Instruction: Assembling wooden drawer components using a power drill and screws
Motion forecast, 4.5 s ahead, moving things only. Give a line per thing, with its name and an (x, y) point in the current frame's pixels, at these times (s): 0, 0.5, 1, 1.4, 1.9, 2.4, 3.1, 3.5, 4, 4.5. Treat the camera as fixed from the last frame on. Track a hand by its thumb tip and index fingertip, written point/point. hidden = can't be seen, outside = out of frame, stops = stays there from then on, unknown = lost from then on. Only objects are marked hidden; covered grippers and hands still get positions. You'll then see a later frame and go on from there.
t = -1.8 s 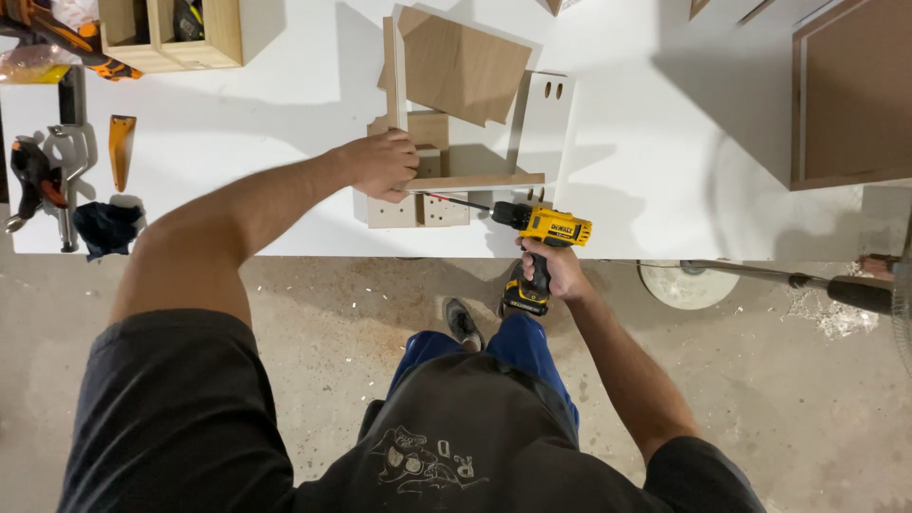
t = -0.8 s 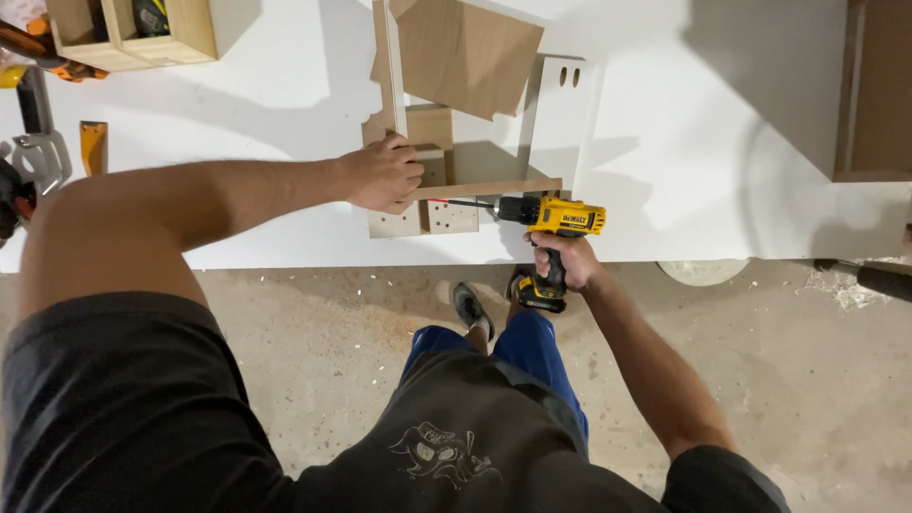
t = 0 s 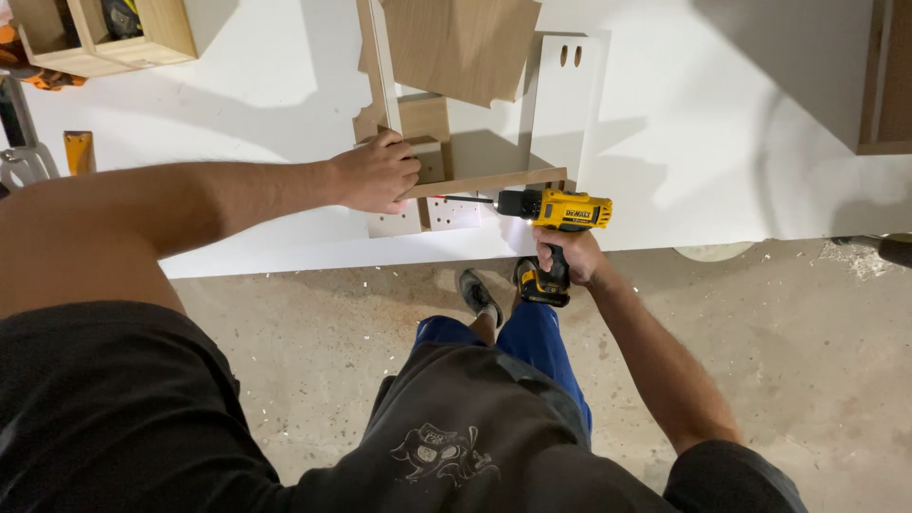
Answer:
yellow cordless drill: (563, 214) (561, 215) (559, 217) (549, 272) (690, 246) (723, 149) stops
left hand: (398, 197)/(402, 180) (398, 196)/(399, 180) (401, 197)/(401, 179) (402, 200)/(396, 179) (415, 203)/(406, 178) (407, 204)/(406, 183) (421, 165)/(393, 178) (404, 149)/(406, 153) (398, 157)/(397, 153) (403, 114)/(399, 119)
right hand: (533, 233)/(534, 238) (527, 236)/(530, 239) (526, 236)/(529, 240) (518, 270)/(519, 301) (657, 229)/(672, 225) (682, 148)/(690, 141) (436, 214)/(427, 169) (415, 192)/(422, 181) (419, 197)/(430, 190) (419, 187)/(417, 176)

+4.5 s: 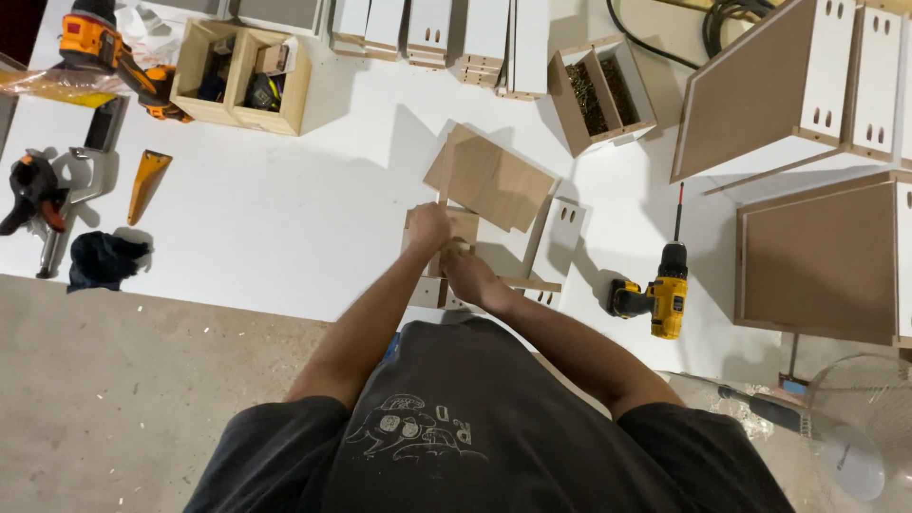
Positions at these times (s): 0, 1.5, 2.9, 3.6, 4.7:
L-shaped drawer frame: (442, 201) (440, 196) (436, 195) (416, 210) (377, 210)
wooden corner jig: (442, 264) (442, 264) (437, 282) (462, 295) (462, 295)
thin plywood sheet: (490, 178) (490, 178) (490, 178) (490, 178) (421, 171)
left hand: (446, 220)/(439, 222) (448, 222)/(439, 218) (430, 304)/(428, 254) (376, 244)/(373, 239) (373, 236)/(366, 219)
right hand: (449, 275)/(447, 266) (449, 280)/(449, 268) (447, 256)/(457, 238) (429, 269)/(431, 254) (444, 203)/(426, 185)

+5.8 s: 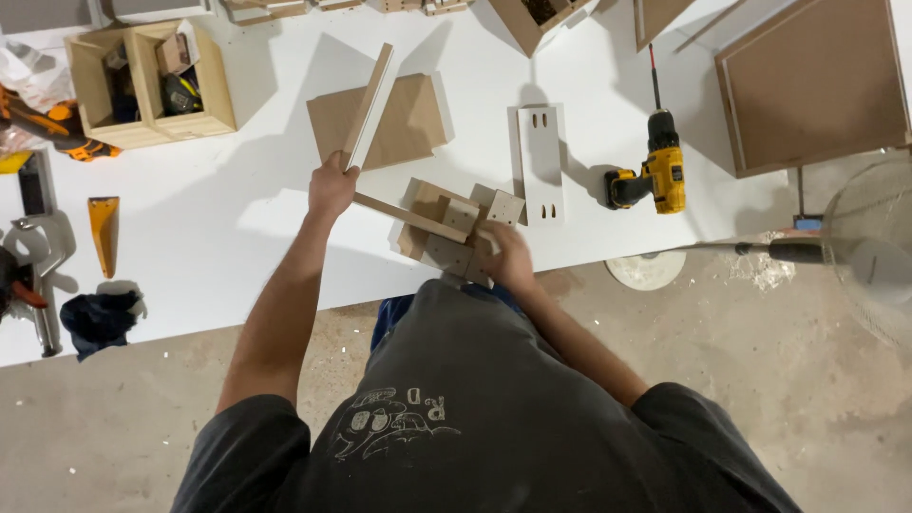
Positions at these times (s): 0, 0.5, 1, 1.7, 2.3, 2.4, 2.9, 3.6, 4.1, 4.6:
L-shaped drawer frame: (356, 137) (339, 139) (341, 140) (328, 179) stops
wooden corner jig: (459, 231) (461, 208) (466, 214) stops
thin plywood sheet: (382, 124) (382, 124) (382, 124) (358, 144) (358, 152) stops
long white drawer side panel: outside outside outside outside outside outside outside (508, 99) (500, 131) (471, 118)
left hand: (360, 170)/(344, 157) (341, 168)/(331, 170) (351, 164)/(338, 169) (345, 201)/(337, 211) (357, 280)/(339, 279) (357, 280)/(339, 280) (399, 175)/(377, 133) (515, 129)/(468, 114) (473, 197)/(451, 189) (464, 110)/(434, 125)
right hand: (480, 243)/(474, 224) (481, 228)/(513, 192) (450, 145)/(454, 120) (414, 146)/(416, 110) outside outside (547, 63)/(535, 42) (481, 219)/(501, 153) (483, 166)/(490, 169) (519, 170)/(543, 151)

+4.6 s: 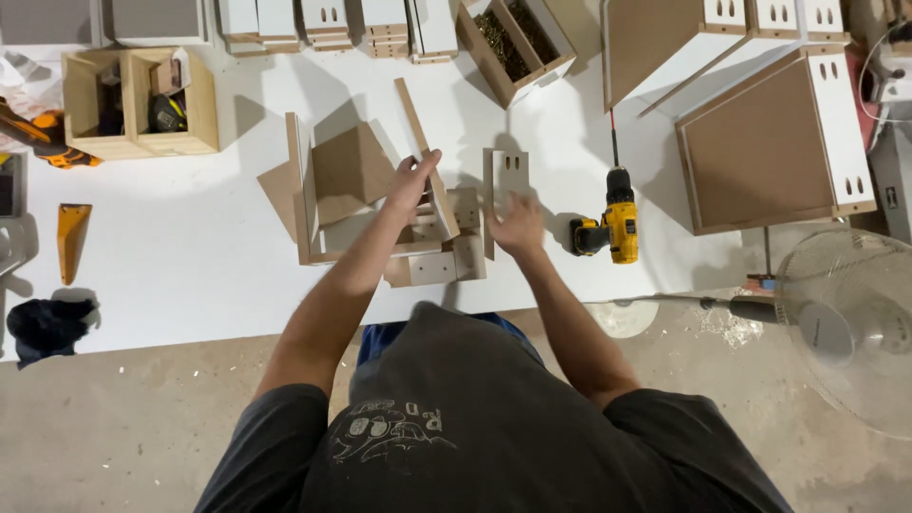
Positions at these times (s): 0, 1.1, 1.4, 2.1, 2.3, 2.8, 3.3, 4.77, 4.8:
white panel with pocket holes: (509, 201) (459, 151) (459, 151) (459, 151) (459, 151) (459, 151) (459, 151) (524, 164) (527, 162)
long white drawer side panel: (425, 157) (450, 170) (445, 173) (443, 172) (444, 171) (443, 169) (449, 150) (335, 197) (334, 196)
left hand: (435, 149)/(410, 161) (458, 233)/(429, 213) (421, 262)/(418, 252) (416, 253)/(417, 256) (433, 260)/(420, 253) (426, 254)/(420, 253) (427, 254)/(422, 250) (346, 205)/(348, 201) (347, 204)/(346, 198)
right hand: (484, 209)/(509, 194) (446, 204)/(459, 200) (444, 200)/(457, 195) (443, 204)/(455, 194) (441, 202)/(459, 189) (435, 184)/(457, 175) (437, 166)/(456, 159) (528, 189)/(548, 159) (528, 188)/(551, 157)

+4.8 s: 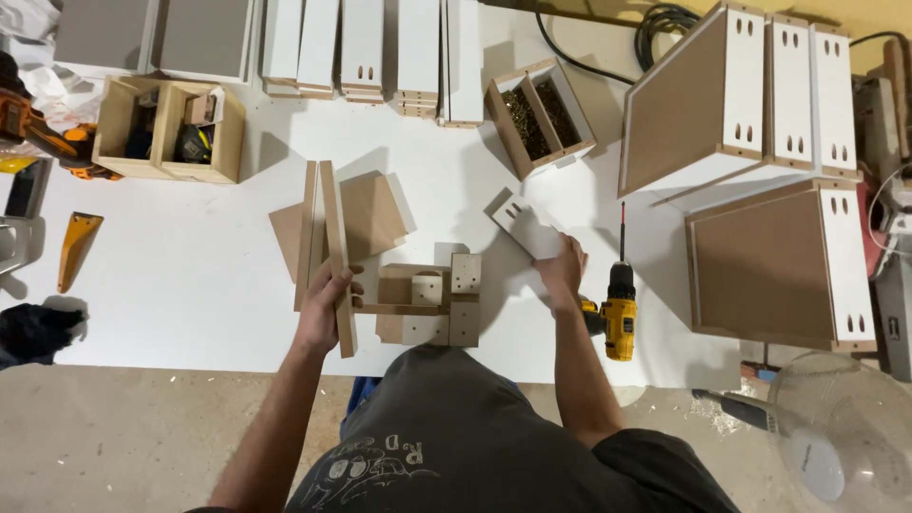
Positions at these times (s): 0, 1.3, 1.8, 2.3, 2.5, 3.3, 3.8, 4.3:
white panel with pocket holes: (534, 232) (554, 234) stops
long white drawer side panel: (336, 258) (247, 339) (258, 320) (332, 291) (359, 290) (472, 231) (460, 234) (455, 236)
short plain white panel: (318, 43) (296, 51) (340, 110) (468, 201) (467, 204) (464, 213) stops
left hand: (348, 268)/(350, 256) (260, 346)/(264, 321) (269, 333)/(276, 307) (342, 312)/(346, 289) (371, 310)/(376, 289) (458, 297)/(436, 265) (417, 313)/(413, 305) (406, 310)/(410, 310)
right hand: (531, 261)/(558, 234) (307, 107)/(334, 68) (374, 163)/(376, 121) (484, 247)/(487, 208) (488, 243)/(485, 210) (462, 261)/(471, 266) (453, 260)/(467, 256) (446, 267)/(463, 261)

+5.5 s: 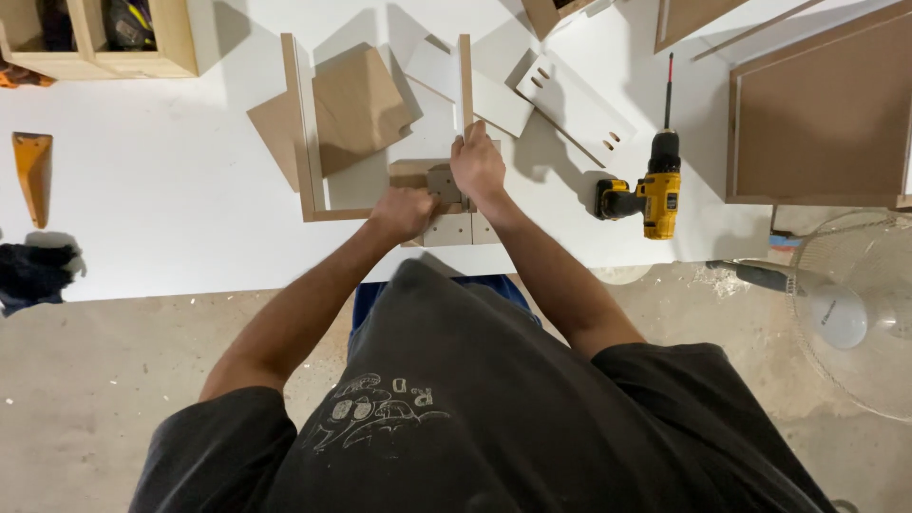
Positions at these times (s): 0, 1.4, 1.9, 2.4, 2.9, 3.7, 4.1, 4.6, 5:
left hand: (436, 210)/(430, 209) (433, 217)/(432, 210) (439, 213)/(434, 208) (442, 221)/(430, 218) (457, 225)/(482, 187) (488, 214)/(488, 205) (486, 213)/(491, 201) (480, 213)/(490, 203) (481, 230)/(489, 197)
right hand: (461, 139)/(475, 132) (460, 139)/(470, 137) (459, 139)/(469, 139) (460, 153)/(473, 156) (495, 162)/(487, 170) outside outside outside (539, 143)/(539, 150)

